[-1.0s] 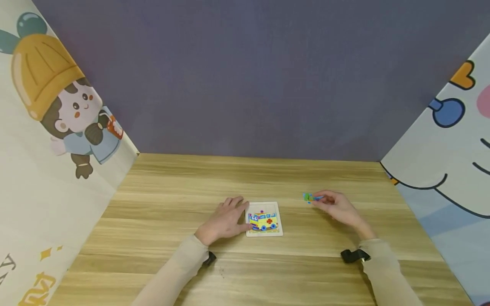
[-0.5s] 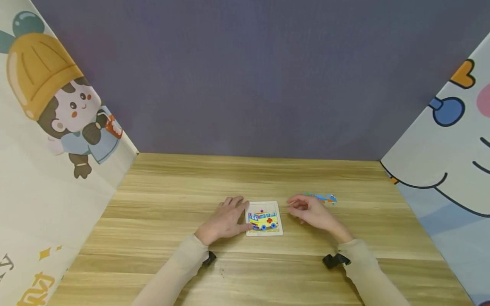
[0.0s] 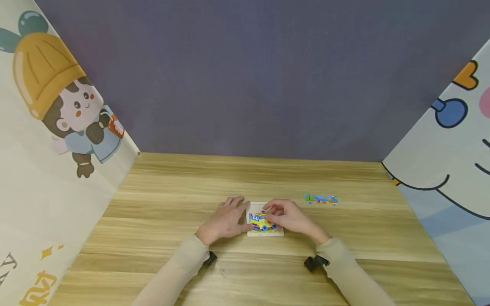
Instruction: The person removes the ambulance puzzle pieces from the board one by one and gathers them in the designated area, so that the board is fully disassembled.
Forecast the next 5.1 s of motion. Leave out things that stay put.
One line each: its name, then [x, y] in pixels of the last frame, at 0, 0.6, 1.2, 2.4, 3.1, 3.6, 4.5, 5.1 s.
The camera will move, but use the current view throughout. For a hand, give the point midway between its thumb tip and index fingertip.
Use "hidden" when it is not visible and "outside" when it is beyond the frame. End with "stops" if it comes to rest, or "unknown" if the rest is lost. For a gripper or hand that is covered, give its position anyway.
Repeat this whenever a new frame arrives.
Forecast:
ambulance windshield puzzle piece: [254, 218] [254, 218] [256, 217] [258, 213] [264, 210] [273, 207] [293, 208] [308, 210]
right hand: [265, 216] [257, 221] [258, 221] [263, 211] [270, 207] [279, 207] [301, 208] [316, 209]

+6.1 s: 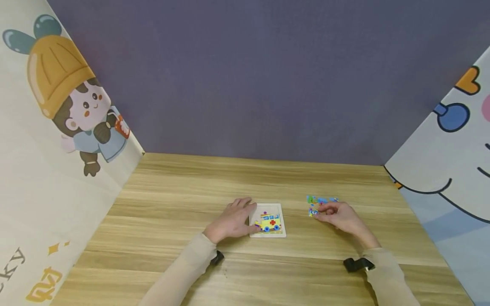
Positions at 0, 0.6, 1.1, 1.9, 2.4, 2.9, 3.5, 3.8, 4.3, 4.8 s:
right hand: [319, 215] [320, 216] [317, 211] [289, 213] [272, 219] [269, 220] stops

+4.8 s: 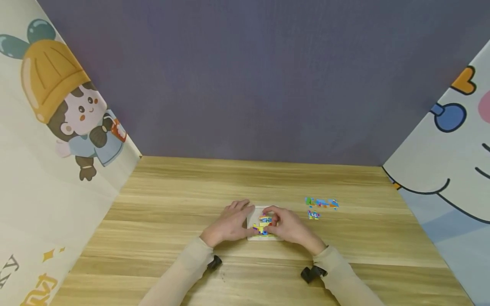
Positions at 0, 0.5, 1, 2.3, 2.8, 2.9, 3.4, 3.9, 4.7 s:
yellow puzzle piece with red siren: [264, 221] [264, 221] [263, 220] [270, 219] [278, 218] [281, 218] [289, 218] [301, 217] [324, 215]
right hand: [265, 223] [265, 223] [265, 222] [273, 215] [283, 217] [284, 216] [294, 216] [306, 215] [331, 210]

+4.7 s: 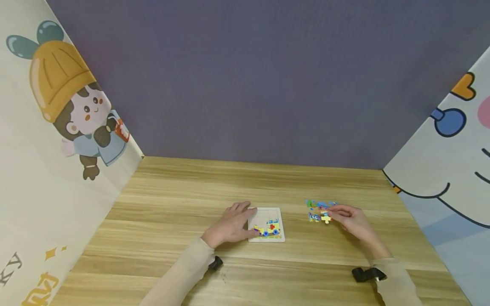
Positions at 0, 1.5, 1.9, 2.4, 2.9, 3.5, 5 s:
right hand: [332, 212] [329, 216] [331, 215] [318, 212] [297, 216] [277, 223] [278, 225]

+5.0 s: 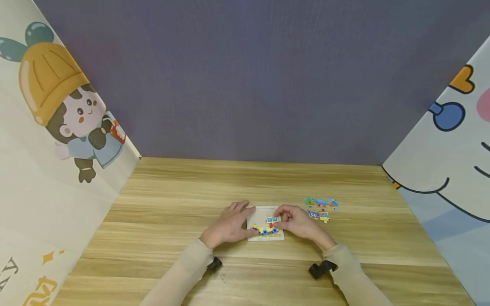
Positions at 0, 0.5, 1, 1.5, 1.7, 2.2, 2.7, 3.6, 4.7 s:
red cross puzzle piece: [273, 222] [273, 221] [274, 222] [274, 223] [274, 223] [274, 223] [274, 221] [291, 212] [325, 212]
right hand: [276, 224] [277, 224] [277, 225] [278, 225] [278, 226] [278, 225] [278, 222] [297, 210] [332, 210]

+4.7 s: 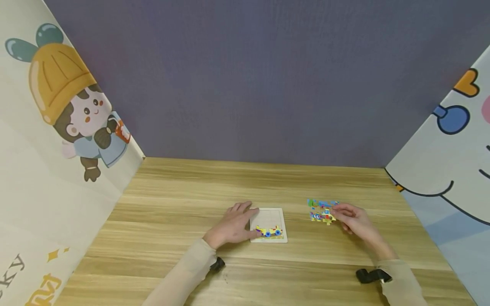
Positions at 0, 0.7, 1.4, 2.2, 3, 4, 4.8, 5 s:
red cross puzzle piece: [328, 214] [334, 217] [339, 217] stops
right hand: [335, 212] [340, 215] [345, 214] [343, 217] [342, 214] [301, 220] [266, 232] [265, 235]

